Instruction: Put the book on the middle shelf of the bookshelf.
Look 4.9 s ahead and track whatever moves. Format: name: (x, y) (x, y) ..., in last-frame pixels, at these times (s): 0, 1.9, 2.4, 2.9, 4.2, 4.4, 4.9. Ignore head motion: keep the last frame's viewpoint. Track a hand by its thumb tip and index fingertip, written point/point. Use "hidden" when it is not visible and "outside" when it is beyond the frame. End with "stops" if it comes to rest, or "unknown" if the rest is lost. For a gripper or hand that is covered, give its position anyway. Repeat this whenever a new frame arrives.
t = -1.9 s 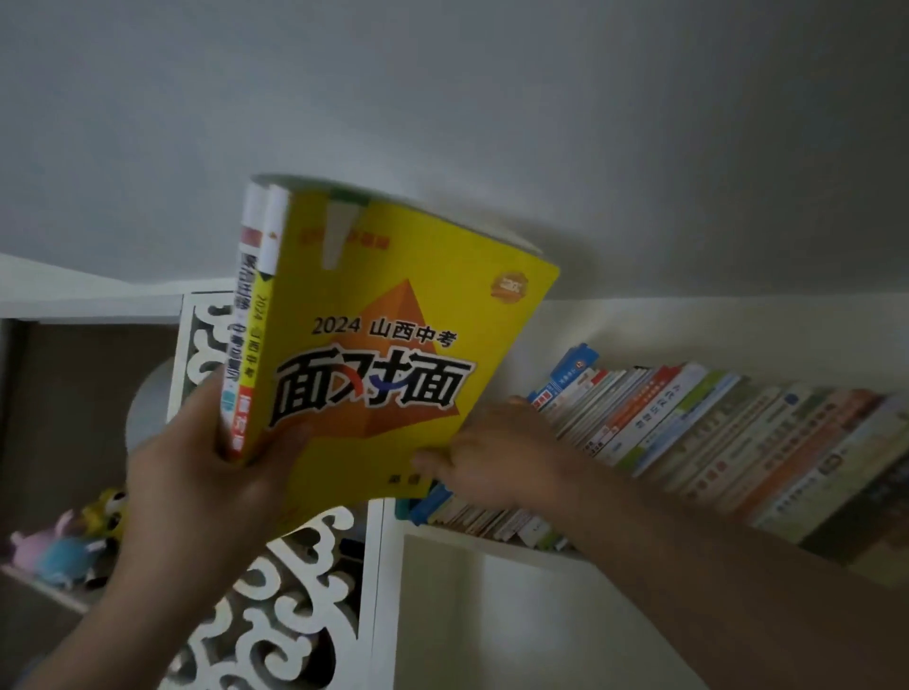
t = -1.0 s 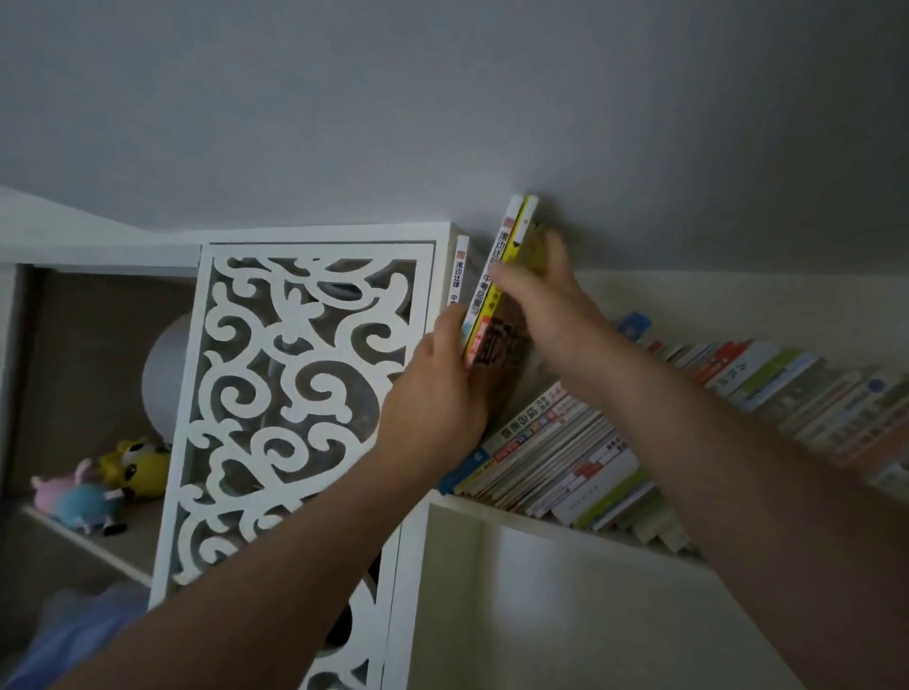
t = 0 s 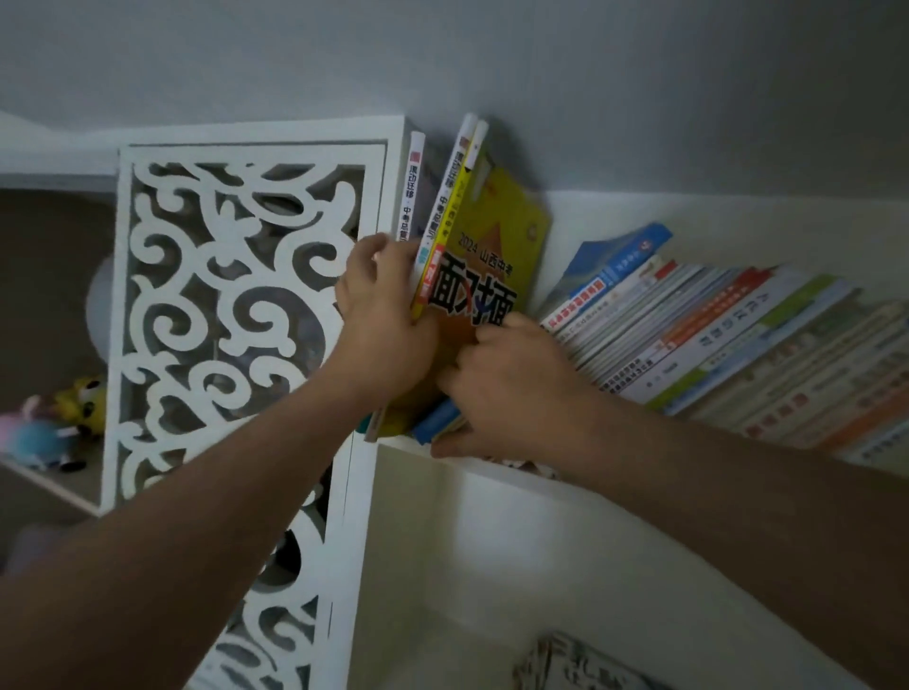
yellow and white workbooks: (457, 277) hidden hidden hidden (400, 284) stops
blue book: (568, 310) hidden hidden hidden (416, 288) stops
row of assorted books: (781, 363) (781, 363) (781, 363) hidden (586, 342) (586, 343) (574, 323)

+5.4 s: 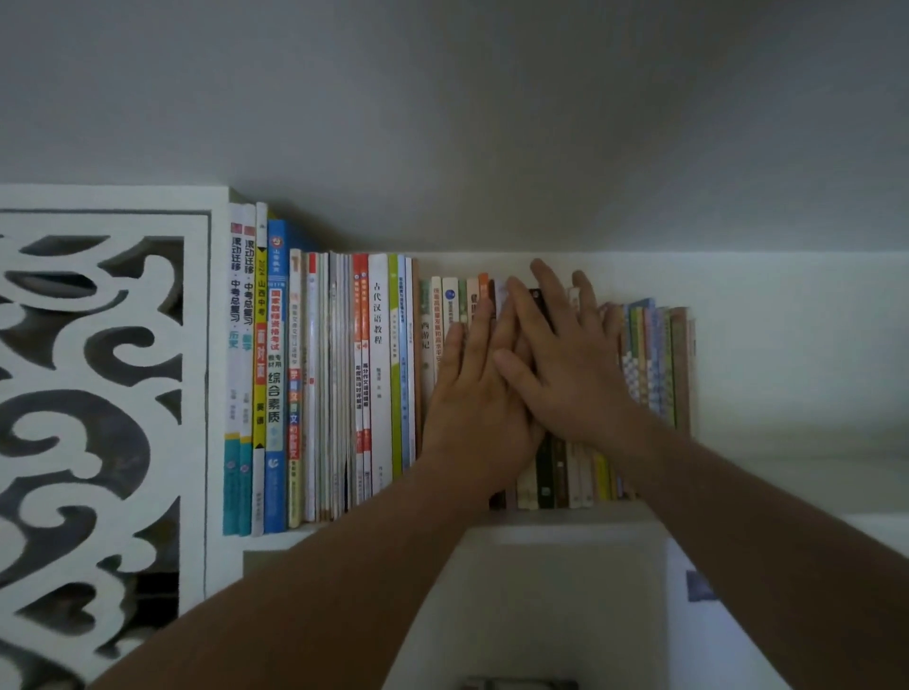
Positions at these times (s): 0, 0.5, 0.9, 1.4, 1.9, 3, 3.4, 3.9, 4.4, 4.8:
row of assorted books: (433, 377) (435, 388) (438, 384) (441, 392) (433, 389) (441, 399) stops
bunch of thin colorful books: (646, 391) (630, 399) (636, 398) (647, 405) (643, 398) (657, 412) (652, 416) (646, 407) (652, 422) (652, 422)
left hand: (551, 386)/(529, 306) (554, 420)/(533, 340) (558, 426)/(536, 348) (555, 459)/(536, 374) (550, 455)/(531, 371) (411, 362)/(397, 279) (377, 410)/(372, 329) (361, 479)/(344, 398) (370, 652)/(359, 545) outside
right hand: (499, 347)/(512, 283) (614, 324)/(646, 283) (599, 368)/(643, 313) (656, 323)/(681, 284) (605, 274)/(597, 325) (591, 318)/(578, 306) (588, 319)/(594, 291) (597, 365)/(603, 309) (639, 500)/(628, 424) (671, 459)/(688, 391)

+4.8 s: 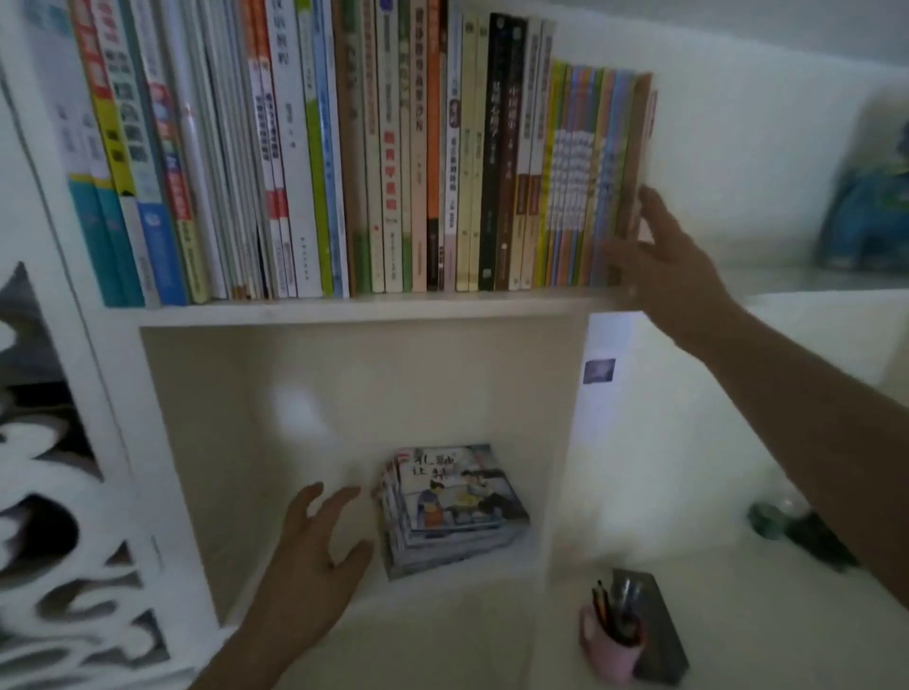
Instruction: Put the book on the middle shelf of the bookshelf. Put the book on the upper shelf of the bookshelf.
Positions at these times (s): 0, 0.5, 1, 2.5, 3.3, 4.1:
stack of small picture books: (452, 505) (426, 503) (428, 512) (441, 507) (444, 499) (439, 514)
left hand: (371, 535)/(362, 490) (410, 513)/(395, 478) (423, 515)/(421, 490) (378, 479)/(397, 480) (441, 522)/(421, 483) (446, 569)/(404, 487)
right hand: (599, 244)/(625, 180) (426, 509)/(448, 464) (441, 570)/(450, 524) (438, 560)/(395, 500) (419, 564)/(416, 500) (436, 474)/(457, 493)

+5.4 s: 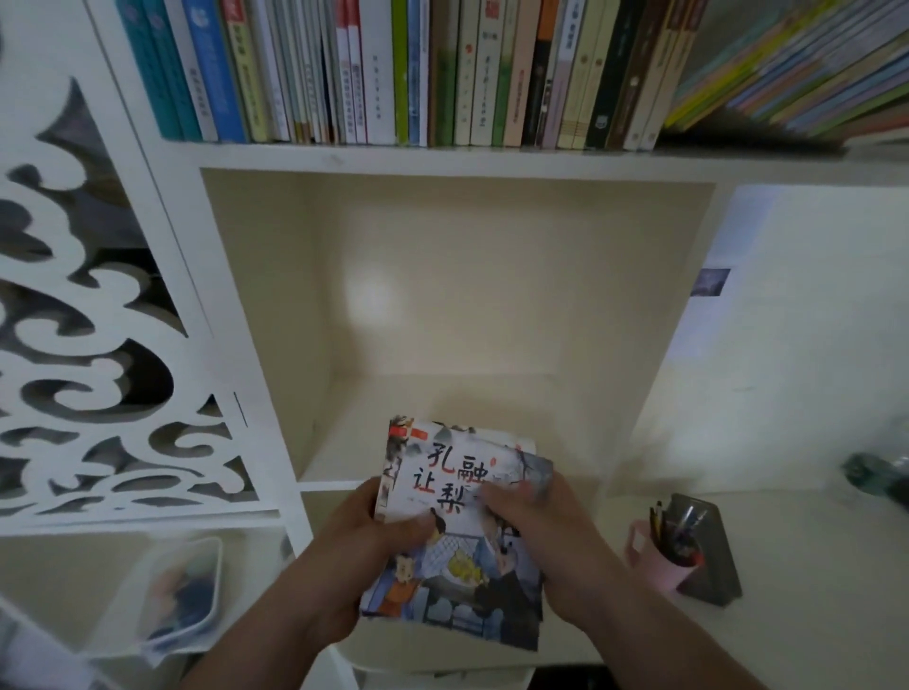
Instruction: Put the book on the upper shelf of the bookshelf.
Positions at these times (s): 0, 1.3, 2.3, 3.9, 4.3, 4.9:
stack of small picture books: (462, 534) (439, 380) (457, 383) (484, 392) (495, 389) outside
left hand: (437, 524)/(429, 504) (443, 395)/(416, 359) (447, 398)/(413, 353) (532, 454)/(475, 444) (529, 440)/(509, 412) outside
right hand: (480, 481)/(490, 466) (453, 370)/(452, 291) (545, 305)/(520, 326) (495, 437)/(481, 416) (482, 450)/(527, 399) outside

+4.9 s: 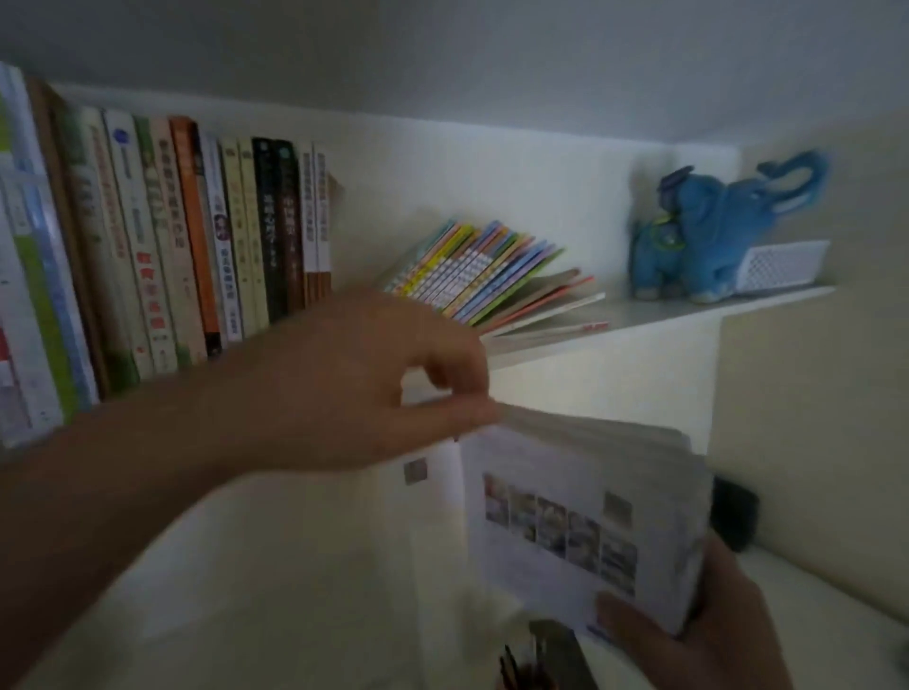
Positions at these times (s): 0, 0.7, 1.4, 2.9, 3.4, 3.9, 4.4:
bunch of thin colorful books: (483, 277) (470, 333) (389, 294) (436, 283) (472, 271) (510, 261) (510, 261)
stack of small picture books: (582, 519) (801, 291) (534, 265) (476, 288) (478, 279) (478, 284) (489, 260)
left hand: (503, 437)/(481, 431) (628, 334)/(611, 324) (486, 203)/(442, 212) (486, 244)/(517, 204) (478, 275)/(483, 236) (469, 294)/(494, 238) (508, 404)/(502, 321)
right hand: (584, 609)/(617, 511) (781, 330)/(837, 294) (536, 289)/(555, 273) (467, 303)/(469, 255) (466, 340)/(469, 265) (463, 341)/(473, 260) (469, 313)/(510, 230)

